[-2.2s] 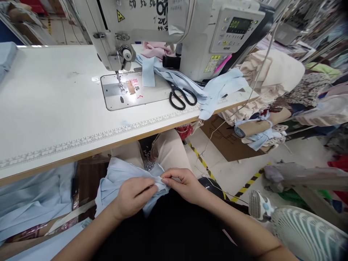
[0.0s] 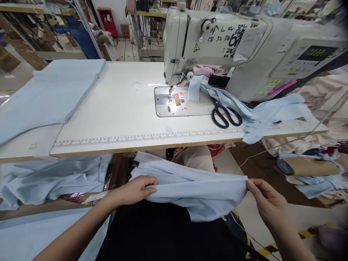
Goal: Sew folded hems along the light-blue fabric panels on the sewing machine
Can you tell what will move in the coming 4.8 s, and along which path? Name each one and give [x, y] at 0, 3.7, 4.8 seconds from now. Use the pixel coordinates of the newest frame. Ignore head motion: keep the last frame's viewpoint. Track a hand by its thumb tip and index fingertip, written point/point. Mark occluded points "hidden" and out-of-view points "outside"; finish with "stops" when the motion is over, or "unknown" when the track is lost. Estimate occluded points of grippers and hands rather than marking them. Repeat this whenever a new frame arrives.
light-blue fabric panel: [190, 188] outside outside
light-blue fabric panel: [60, 178] [60, 178] [50, 182]
left hand: [157, 190]/[154, 194] outside [93, 163]/[90, 159]
right hand: [245, 182]/[243, 184] [81, 254]/[83, 258] [104, 212]/[109, 209]

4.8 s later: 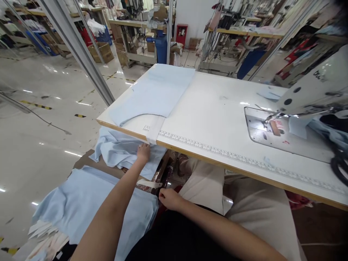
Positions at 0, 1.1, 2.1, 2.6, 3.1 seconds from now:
light-blue fabric panel: [125, 151] [133, 160] [283, 149] [251, 156] [268, 136]
left hand: [153, 149]/[152, 144] [164, 183]/[166, 183] [235, 112]/[239, 95] [257, 145]/[260, 134] [251, 133]/[253, 124]
right hand: [156, 198]/[159, 197] [165, 187]/[164, 185] [294, 212]/[294, 215] [238, 195]/[233, 183] outside/[341, 200]

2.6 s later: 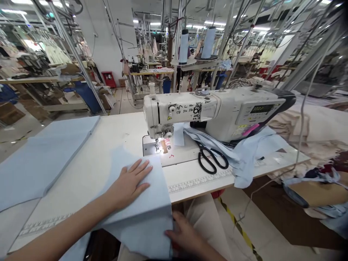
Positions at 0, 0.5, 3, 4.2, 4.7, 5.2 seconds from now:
light-blue fabric panel: [136, 203] [145, 174] [132, 194] [134, 185] [136, 179] [133, 181]
light-blue folded fabric strip: hidden hidden [163, 190] [158, 183] [158, 179] [158, 178]
left hand: [148, 181]/[152, 166] [147, 168]/[150, 156] [158, 153]/[158, 159] [155, 150]/[153, 154] stops
right hand: [168, 234]/[164, 219] [204, 196]/[201, 203] [175, 228]/[177, 231] unknown

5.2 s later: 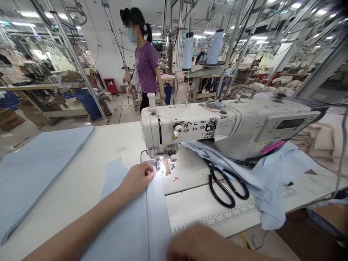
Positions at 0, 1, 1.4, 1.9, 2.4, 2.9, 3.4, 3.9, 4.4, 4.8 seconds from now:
light-blue fabric panel: [125, 225] [120, 221] [123, 211] [126, 211] [127, 203] [127, 203] [119, 213] [122, 232] [126, 235] [125, 225]
light-blue folded fabric strip: [158, 214] [159, 219] [158, 216] [159, 215] [160, 209] [159, 211] [162, 210] [164, 219] [167, 241] [168, 227]
left hand: [152, 173]/[152, 176] [154, 199]/[157, 183] [156, 198]/[159, 180] [157, 193]/[160, 177] [157, 189]/[160, 173] [157, 190]/[160, 176] [158, 257]/[171, 223] outside outside [160, 219]/[165, 203]
right hand: [167, 255]/[160, 237] [156, 203]/[156, 177] [157, 202]/[156, 177] [159, 199]/[158, 177] [159, 194]/[159, 173] [163, 188]/[164, 175] [176, 182]/[175, 177] [201, 258]/[189, 251] outside/[179, 256] outside

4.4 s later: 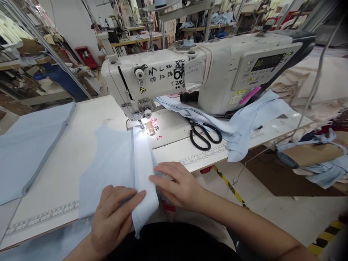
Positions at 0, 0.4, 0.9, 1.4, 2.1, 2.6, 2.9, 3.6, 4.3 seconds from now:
light-blue fabric panel: [111, 174] [110, 169] [108, 163] [105, 159] [108, 154] [110, 154] [109, 156] [108, 153] [108, 160]
light-blue folded fabric strip: [145, 174] [147, 167] [143, 165] [141, 159] [142, 157] [144, 154] [143, 156] stops
left hand: [128, 203]/[143, 195] [141, 163]/[146, 154] [142, 168]/[149, 157] [140, 161]/[148, 152] [139, 161]/[146, 151] [141, 165]/[150, 158] [142, 170]/[150, 158] [143, 183]/[147, 159] [138, 192]/[151, 190]
right hand: [162, 185]/[152, 180] [157, 191]/[152, 192] [154, 195]/[147, 193] [152, 186]/[145, 184] [153, 191]/[145, 188] [156, 190]/[149, 188] [156, 190]/[148, 189] [165, 184]/[156, 180] [167, 193]/[166, 193]

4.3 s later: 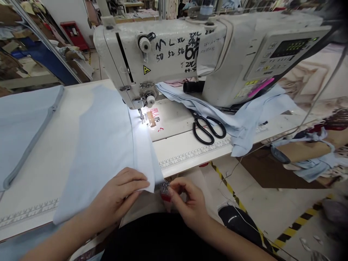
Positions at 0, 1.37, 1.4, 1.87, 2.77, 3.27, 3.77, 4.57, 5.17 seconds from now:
light-blue fabric panel: [103, 152] [101, 155] [101, 155] [102, 158] [99, 156] [108, 155] [108, 156] [104, 157] [96, 143]
light-blue folded fabric strip: [143, 149] [144, 155] [144, 155] [144, 155] [145, 152] [149, 153] [149, 155] [146, 150] [138, 143]
right hand: [169, 188]/[168, 188] [158, 192]/[158, 192] [158, 192]/[158, 193] [158, 195]/[159, 196] [157, 199]/[157, 198] [162, 198]/[168, 212] [171, 188]/[172, 206] [164, 195]/[157, 194] [155, 188]/[150, 190]

